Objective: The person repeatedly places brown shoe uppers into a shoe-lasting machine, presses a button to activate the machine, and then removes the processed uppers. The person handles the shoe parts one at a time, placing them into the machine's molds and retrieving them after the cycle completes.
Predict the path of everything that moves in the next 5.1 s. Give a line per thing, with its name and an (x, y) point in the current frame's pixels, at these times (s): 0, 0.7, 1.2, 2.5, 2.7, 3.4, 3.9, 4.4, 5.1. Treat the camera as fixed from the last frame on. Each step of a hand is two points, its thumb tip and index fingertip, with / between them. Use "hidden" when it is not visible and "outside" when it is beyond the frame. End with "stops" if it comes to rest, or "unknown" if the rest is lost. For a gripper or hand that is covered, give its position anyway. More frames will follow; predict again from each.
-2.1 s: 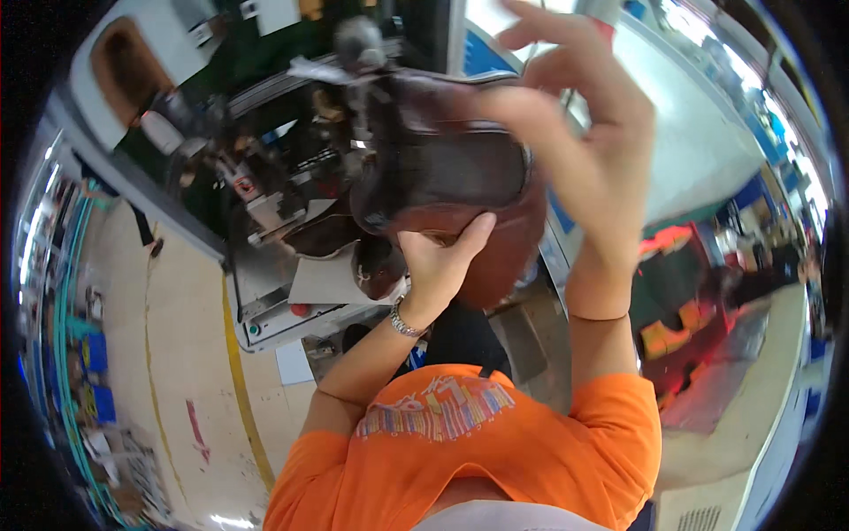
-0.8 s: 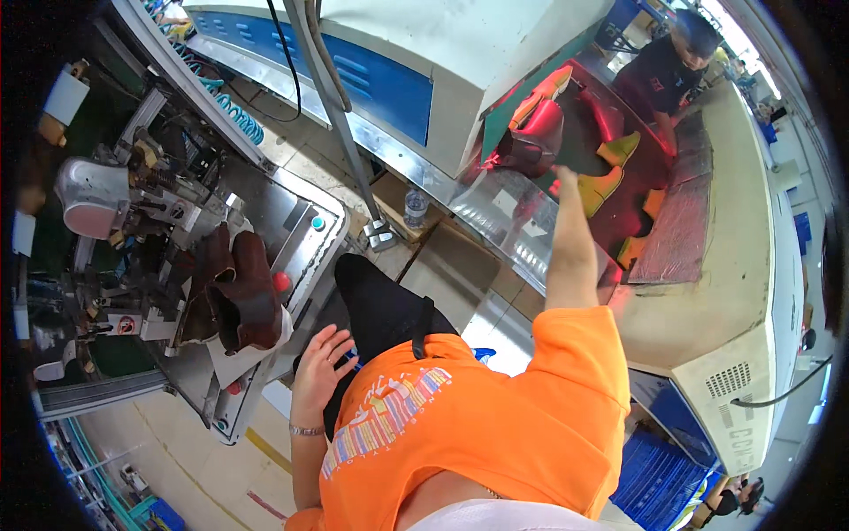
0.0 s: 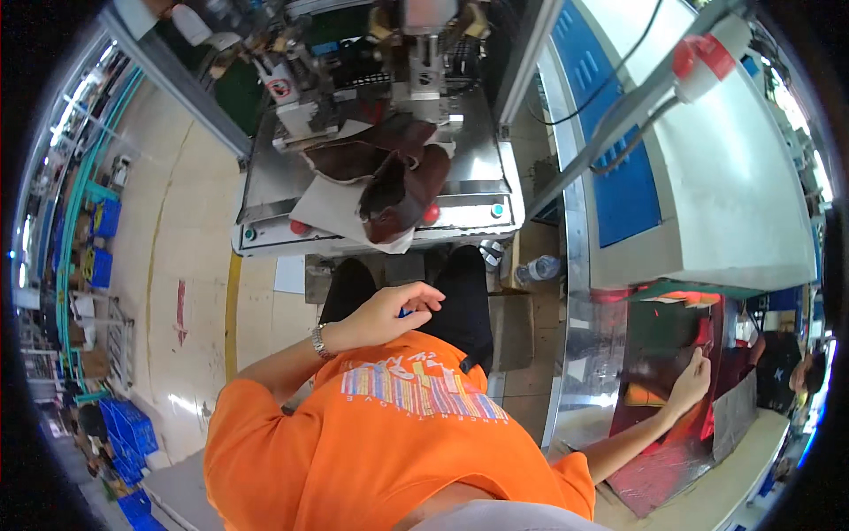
brown leather boot upper: (402, 194) (402, 191) (320, 186) (239, 189) (197, 145) (228, 33) (249, 21) (212, 32) (213, 29)
brown leather boot upper: hidden (477, 173) (440, 157) (471, 149) stops
left hand: (428, 315)/(440, 298) (373, 178)/(377, 167) (276, 149)/(303, 137) (206, 166)/(217, 152) (174, 118)/(185, 116) (203, 17)/(216, 10) (218, 0)/outside (192, 68)/(182, 52) (205, 66)/(210, 44)
right hand: (698, 349)/(694, 358) (493, 114)/(501, 112) (439, 132)/(445, 102) (276, 138)/(270, 128) (240, 79)/(240, 81) outside outside (309, 57)/(321, 57) (296, 83)/(287, 90)

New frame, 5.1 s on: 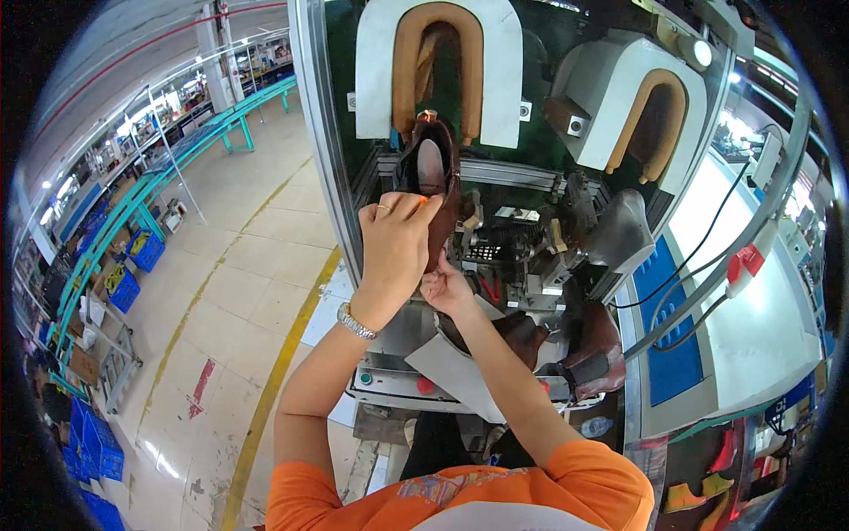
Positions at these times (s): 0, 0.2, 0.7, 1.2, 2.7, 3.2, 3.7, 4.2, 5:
brown leather boot upper: (432, 179) (439, 166) (433, 164) (435, 162) (461, 198) stops
brown leather boot upper: (511, 337) (511, 337) (511, 337) (511, 337) (511, 337) (511, 337) (544, 333) (578, 342) (624, 248)
left hand: (431, 223)/(442, 203) (446, 239)/(458, 212) (449, 252)/(459, 213) (434, 251)/(452, 214) (355, 384)/(334, 369) (432, 359)/(420, 339) (515, 318)/(513, 323) (558, 290)/(551, 278) (582, 192)/(586, 188)
right hand: (446, 249)/(438, 254) (453, 230)/(444, 234) (451, 231)/(441, 233) (448, 233)/(436, 234) (601, 338)/(599, 332) (641, 358)/(645, 352) (636, 380)/(639, 375) (631, 345)/(630, 335) (648, 201)/(642, 195)

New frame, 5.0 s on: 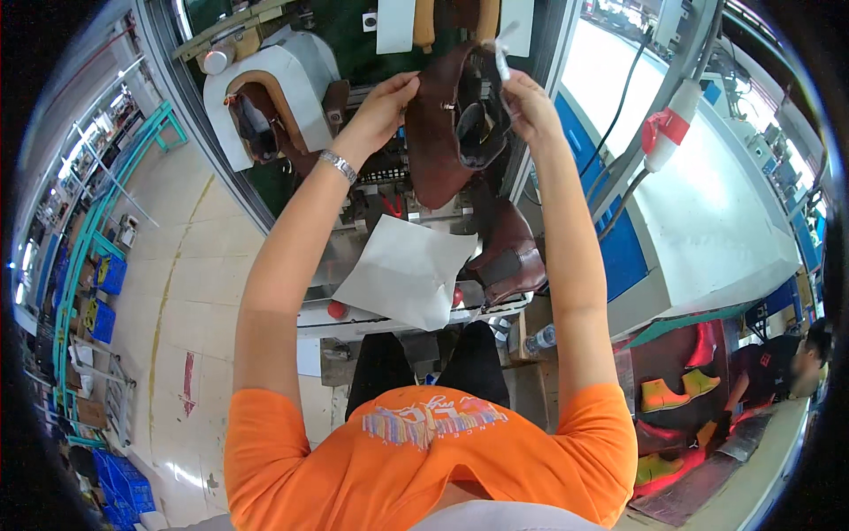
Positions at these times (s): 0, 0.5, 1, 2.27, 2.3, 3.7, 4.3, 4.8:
brown leather boot upper: (454, 122) (450, 114) (448, 119) (457, 113) (458, 111) (441, 97) (441, 97) (452, 72)
left hand: (413, 84)/(424, 81) (461, 204)/(469, 174) (471, 216)/(475, 184) (464, 227)/(476, 183) (464, 228)/(476, 183) (439, 255)/(446, 239) (443, 269)/(449, 256) (449, 151)/(454, 127)
right hand: (501, 75)/(494, 72) (498, 158)/(493, 154) (465, 181)/(448, 177) (455, 164)/(449, 157) (455, 163)/(449, 156) (516, 281)/(522, 271) (533, 285)/(521, 281) (527, 285)/(518, 288)

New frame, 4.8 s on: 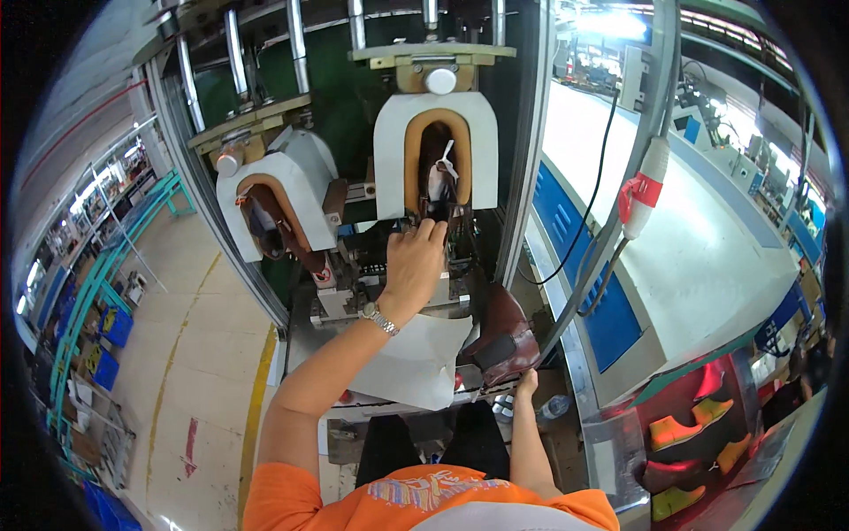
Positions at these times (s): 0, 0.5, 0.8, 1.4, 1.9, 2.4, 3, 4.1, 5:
brown leather boot upper: (275, 228) (275, 228) (275, 228) (275, 228) (275, 228) (275, 228) (275, 228) (270, 221) (537, 421)
brown leather boot upper: (439, 179) (442, 195) (445, 195) (449, 206) stops
brown leather boot upper: (501, 340) (501, 340) (501, 340) (501, 340) (486, 335) (419, 332) stops
left hand: (445, 248)/(448, 225) (444, 250)/(446, 228) (444, 259)/(451, 235) (392, 360)/(396, 349) (365, 383)/(367, 375) (357, 396)/(357, 384) (354, 386)/(354, 377) (275, 346)/(268, 331) (539, 392)/(548, 395)
right hand: (532, 362)/(523, 366) (530, 364)/(526, 364) (528, 364)/(523, 364) (551, 336)/(549, 334) (490, 322)/(495, 311) (432, 327)/(439, 313) (467, 314)/(464, 315) (277, 186)/(266, 181) (526, 501)/(564, 444)

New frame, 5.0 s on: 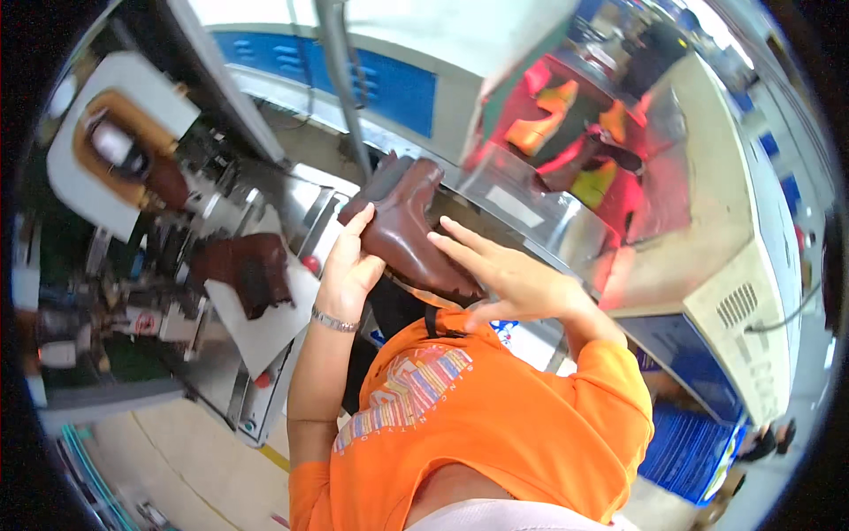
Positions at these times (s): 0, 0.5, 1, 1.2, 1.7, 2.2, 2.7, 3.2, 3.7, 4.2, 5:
brown leather boot upper: (405, 228) (527, 179) (552, 148) stops
brown leather boot upper: (248, 269) (248, 269) (248, 269) (248, 269) (248, 269) (244, 278) (175, 422) (80, 345) (80, 340) (80, 307) (75, 336)
left hand: (372, 205)/(386, 199) (419, 224)/(433, 222) (375, 261)/(385, 255) (351, 287)/(356, 275) (242, 337)/(231, 335) (227, 344)/(215, 340) (120, 399)/(121, 375) (63, 367)/(63, 356) (62, 349)/(63, 342) (55, 320)/(55, 308) (93, 379)/(80, 370)
right hand: (471, 308)/(441, 227) (568, 149)/(562, 140) (505, 160)/(514, 148) (491, 163)/(500, 152) (404, 193)/(398, 197) (236, 266)/(234, 255) (141, 350)/(133, 352) (68, 292)/(68, 294) (65, 289)/(65, 289) (58, 262)/(59, 261) (143, 293)/(144, 302)

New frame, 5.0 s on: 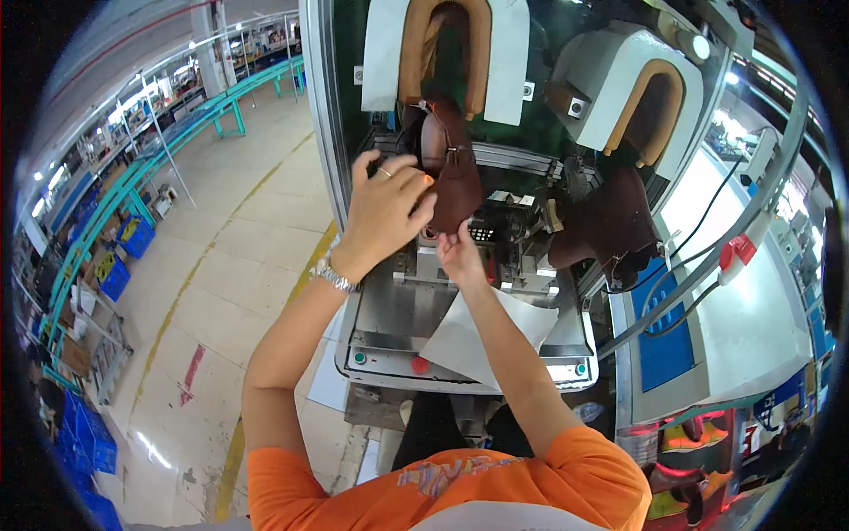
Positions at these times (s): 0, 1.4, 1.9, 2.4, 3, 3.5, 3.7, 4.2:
brown leather boot upper: (608, 228) (608, 228) (608, 228) (608, 228) (608, 228) (610, 225) (599, 230) (581, 290)
brown leather boot upper: (447, 166) (434, 153) (439, 162) (463, 168) stops
left hand: (420, 197)/(427, 178) (424, 225)/(443, 200) (426, 241)/(434, 209) (349, 357)/(327, 343) (520, 312)/(524, 292) (602, 228)/(603, 198) (598, 185)/(584, 178) (572, 211)/(574, 206)
right hand: (460, 224)/(450, 226) (447, 218)/(436, 218) (446, 226)/(440, 227) (661, 275)/(673, 253) (605, 292)/(608, 283) (598, 309)/(599, 300) (610, 317)/(610, 310) (657, 335)/(654, 304)

